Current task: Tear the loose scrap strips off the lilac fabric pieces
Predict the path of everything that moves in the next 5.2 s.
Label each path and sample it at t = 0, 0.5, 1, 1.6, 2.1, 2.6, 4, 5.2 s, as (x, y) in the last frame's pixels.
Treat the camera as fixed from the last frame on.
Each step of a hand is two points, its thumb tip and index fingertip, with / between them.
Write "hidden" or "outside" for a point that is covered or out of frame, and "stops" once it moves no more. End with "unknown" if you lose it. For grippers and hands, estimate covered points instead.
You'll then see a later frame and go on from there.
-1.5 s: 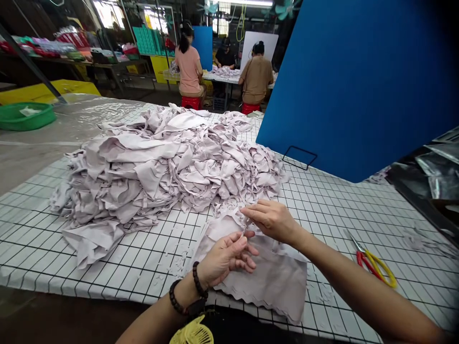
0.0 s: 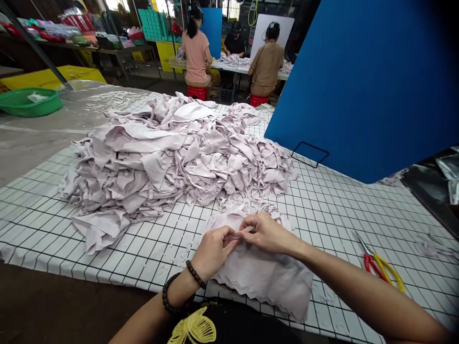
lilac scalloped fabric piece with straps: (261, 267) (262, 268) (257, 265) (251, 257) stops
lilac scalloped fabric piece with straps: hidden hidden hidden (215, 170) (238, 166) (240, 181) (242, 174) (258, 179)
left hand: (240, 240)/(238, 239) (241, 240)/(240, 242) (231, 233)/(228, 235) (227, 230)/(230, 220) (219, 175)/(217, 160) (216, 180)/(211, 182) (215, 171)/(220, 171) (244, 174)/(238, 164)
right hand: (243, 233)/(242, 238) (245, 239)/(246, 243) (249, 193)/(239, 194) (218, 166)/(222, 167) (269, 150)/(271, 150) (276, 171)/(279, 167) (255, 155)/(258, 152) (275, 153)/(277, 154)

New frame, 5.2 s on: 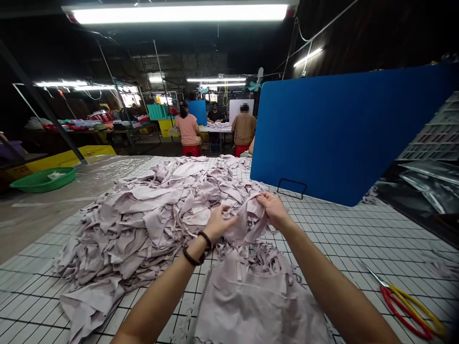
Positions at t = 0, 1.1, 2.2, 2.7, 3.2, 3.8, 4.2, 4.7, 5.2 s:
lilac scalloped fabric piece with straps: (248, 219) (254, 237) (249, 225) (235, 235) (239, 227) (232, 220) (227, 223) (208, 212) (208, 200)
right hand: (256, 195)/(258, 195) (280, 241)/(283, 239) (288, 228)/(285, 235) (275, 261)/(268, 259) (275, 227)/(275, 229) (236, 198)/(241, 199) (226, 200)/(227, 203) (228, 221)/(216, 208) (220, 219)/(212, 207)

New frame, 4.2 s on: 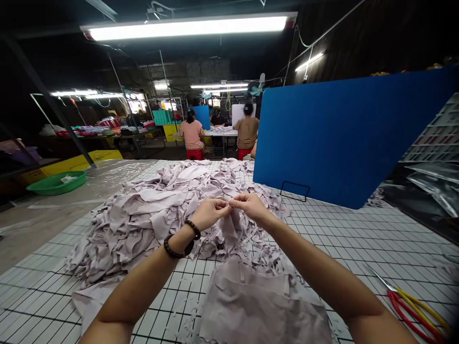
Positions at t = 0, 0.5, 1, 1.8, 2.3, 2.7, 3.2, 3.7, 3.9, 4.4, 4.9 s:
lilac scalloped fabric piece with straps: (230, 225) (212, 213) (212, 202) (248, 210) (262, 216) (272, 232) (269, 298) (268, 313) (267, 311) (263, 310) (263, 315)
left hand: (233, 207)/(232, 211) (211, 184)/(210, 189) (217, 149)/(219, 153) (214, 184)/(214, 190) (234, 193)/(229, 202) (227, 211)/(230, 215) (210, 303)/(220, 303) (206, 336)/(219, 329) (206, 337)/(218, 327) (217, 319)/(221, 297) (308, 326)/(316, 312)
right hand: (229, 202)/(231, 205) (232, 223)/(220, 210) (223, 221)/(216, 209) (281, 200)/(283, 200) (304, 208)/(307, 208) (335, 260)/(333, 251) outside outside outside/(340, 342) outside/(309, 325) (281, 250)/(278, 248)

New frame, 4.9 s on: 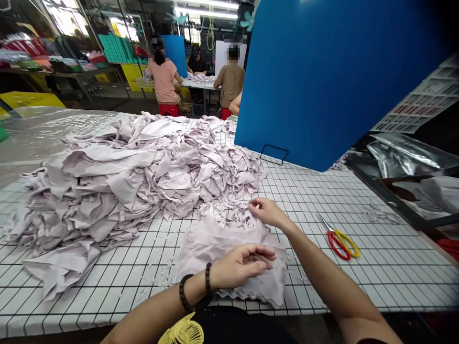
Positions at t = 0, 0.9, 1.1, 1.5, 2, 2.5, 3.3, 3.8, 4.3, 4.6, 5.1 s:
left hand: (267, 267)/(275, 255) (247, 225)/(260, 225) (251, 228)/(255, 222) (263, 248)/(262, 257) (256, 248)/(252, 240) (257, 247)/(253, 249) (254, 246)/(251, 247) (230, 244)/(234, 242) (225, 243)/(232, 242) (217, 235)/(232, 238) (217, 236)/(231, 238)
right hand: (252, 208)/(250, 206) (257, 187)/(249, 185) (259, 217)/(248, 213) (261, 252)/(253, 246) (264, 237)/(260, 243) (258, 241)/(253, 247) (262, 238)/(263, 243) (206, 207)/(217, 211) (215, 176)/(218, 180) (215, 175)/(213, 176) (232, 172)/(232, 170)

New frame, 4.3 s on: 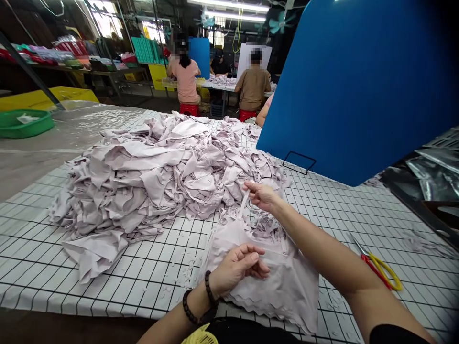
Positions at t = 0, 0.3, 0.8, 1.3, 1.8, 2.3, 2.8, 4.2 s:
lilac scalloped fabric piece with straps: (261, 275) (261, 276) (265, 280) (274, 286) (274, 286) (272, 285) (274, 282) (263, 279)
left hand: (258, 255)/(263, 254) (248, 244)/(262, 249) (248, 246)/(262, 249) (245, 216)/(256, 212) (250, 217)/(252, 212) (247, 214)/(249, 214) (253, 215)/(274, 224) (244, 252)/(239, 248)
right hand: (245, 181)/(246, 185) (253, 182)/(248, 182) (270, 180)/(267, 177) (270, 186)/(261, 189) (282, 189)/(271, 199) (277, 216)/(267, 203) (285, 216)/(277, 209) (243, 242)/(245, 243)

